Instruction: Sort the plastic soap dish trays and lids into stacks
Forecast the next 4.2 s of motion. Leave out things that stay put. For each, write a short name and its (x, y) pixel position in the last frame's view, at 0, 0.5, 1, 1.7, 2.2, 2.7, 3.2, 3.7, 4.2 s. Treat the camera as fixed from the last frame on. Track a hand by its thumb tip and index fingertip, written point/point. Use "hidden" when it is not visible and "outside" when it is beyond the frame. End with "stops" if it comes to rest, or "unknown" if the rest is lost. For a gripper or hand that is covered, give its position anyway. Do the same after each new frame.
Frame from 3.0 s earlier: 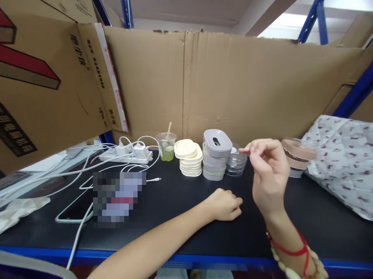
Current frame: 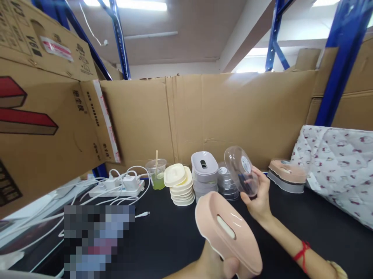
clear plastic lid: (241, 170) (229, 172) stops
pink soap dish tray: (227, 232) (238, 235) (219, 211) (205, 148) (202, 158) (201, 159) (202, 160) stops
cream soap dish base: (226, 227) (234, 228) (218, 209) (167, 168) (169, 165) (172, 173) (179, 178) (176, 177) (167, 166)
left hand: (235, 266)/(249, 247) (236, 253)/(244, 232) (232, 243)/(239, 222) (173, 175)/(183, 162) (170, 163)/(171, 161) (173, 170)/(174, 172) (171, 171)/(175, 171) (171, 168)/(171, 176) (155, 161)/(160, 164)
right hand: (240, 193)/(248, 172) (228, 177)/(226, 172) (244, 247)/(228, 192) (198, 156)/(205, 142) (194, 162)/(203, 158) (194, 162)/(203, 160) (194, 162)/(202, 160) (192, 165)/(202, 160) (189, 161)/(190, 146)

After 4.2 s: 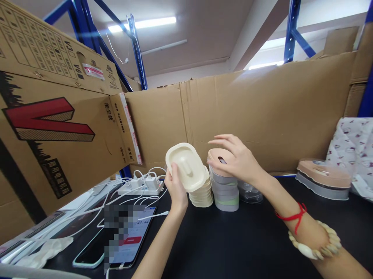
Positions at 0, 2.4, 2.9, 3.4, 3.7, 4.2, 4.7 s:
cream soap dish base: (186, 167) (198, 171) (190, 172) (190, 172) hidden hidden hidden
clear plastic lid: (324, 168) hidden hidden hidden (197, 159) (219, 133) (248, 161)
pink soap dish tray: (323, 175) (323, 175) (273, 174) (221, 172) (194, 171) stops
left hand: (174, 161)/(179, 165) (192, 171)/(193, 171) (211, 193)/(219, 191) (222, 195)/(219, 166) (201, 183)/(223, 171) (209, 185)/(215, 190) (208, 181)/(213, 183)

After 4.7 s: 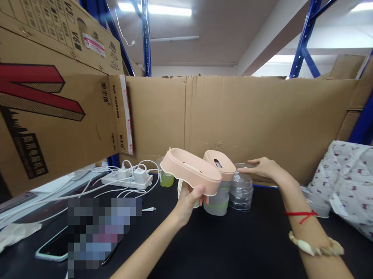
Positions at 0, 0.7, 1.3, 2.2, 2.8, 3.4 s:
clear plastic lid: (244, 168) (242, 187) stops
pink soap dish tray: (191, 170) (197, 170) (219, 139) (218, 160) stops
cream soap dish base: (189, 167) (188, 166) (186, 166) (183, 161) (190, 168) (189, 168)
left hand: (204, 184)/(207, 185) (198, 187)/(207, 183) (190, 176)/(206, 182) (198, 174)/(182, 164) (194, 173)/(187, 162) (195, 174)/(187, 165)
right hand: (238, 172)/(245, 164) (231, 157)/(232, 136) (216, 154)/(211, 140) (212, 164)/(216, 161) (215, 170)/(216, 159) (219, 166)/(216, 156)

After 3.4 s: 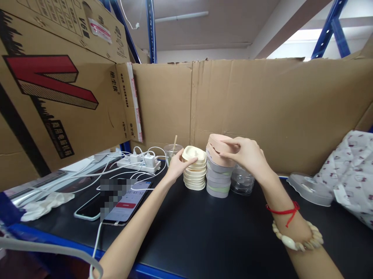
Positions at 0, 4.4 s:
clear plastic lid: (311, 186) (251, 147)
left hand: (199, 159)/(192, 152) (244, 258)/(232, 251)
right hand: (222, 153)/(219, 143) (242, 155)/(249, 144)

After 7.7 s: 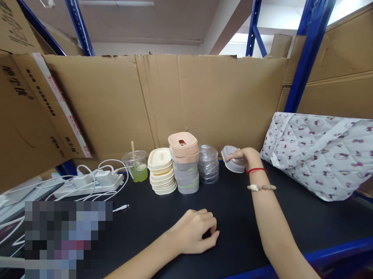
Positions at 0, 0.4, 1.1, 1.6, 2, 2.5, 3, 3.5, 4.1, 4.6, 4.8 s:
gray soap dish tray: (234, 159) (200, 184) (171, 179) (187, 107) (181, 122) (179, 137) (181, 137) (178, 139) (180, 144) stops
cream soap dish base: hidden (195, 196) (163, 191) (140, 158) (148, 156) (149, 150) (158, 152) (155, 146) (157, 150) (158, 155) (159, 154)
left hand: (215, 234)/(209, 238) (187, 207)/(203, 183) (158, 178)/(173, 163) (116, 148)/(151, 141) (132, 153)/(144, 146) (151, 153)/(142, 139) (147, 156)/(159, 145) (155, 155)/(145, 140) (146, 152)/(143, 147) (152, 156)/(148, 149) (149, 157)/(148, 151)
right hand: (221, 159)/(232, 154) (208, 199)/(201, 174) (170, 198)/(178, 173) (183, 129)/(195, 105) (175, 136)/(186, 130) (173, 136)/(185, 139) (173, 139)/(183, 143) (172, 142)/(184, 140) (179, 161)/(181, 143) (184, 148)/(183, 144) (184, 146)/(183, 145)

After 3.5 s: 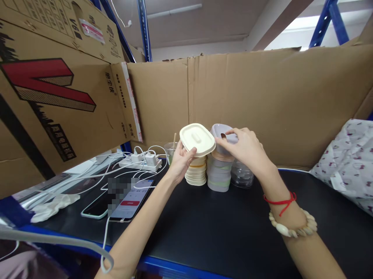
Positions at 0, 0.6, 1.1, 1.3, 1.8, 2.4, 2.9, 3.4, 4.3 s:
cream soap dish base: (197, 139) (195, 143) (195, 148) (195, 148) (195, 149) (193, 149) stops
left hand: (199, 147)/(189, 133) (187, 144)/(184, 139) (192, 148)/(187, 142) (188, 149)/(187, 144) (192, 154)/(189, 147) (221, 183)/(225, 171) (245, 226)/(240, 224) (242, 225)/(237, 219) (189, 157)/(191, 155)
right hand: (215, 137)/(223, 138) (218, 157)/(220, 140) (224, 146)/(223, 142) (224, 143)/(222, 142) (216, 154)/(219, 134) (214, 148)/(219, 139) (214, 145)/(219, 139) (213, 144)/(223, 129) (216, 146)/(224, 140)

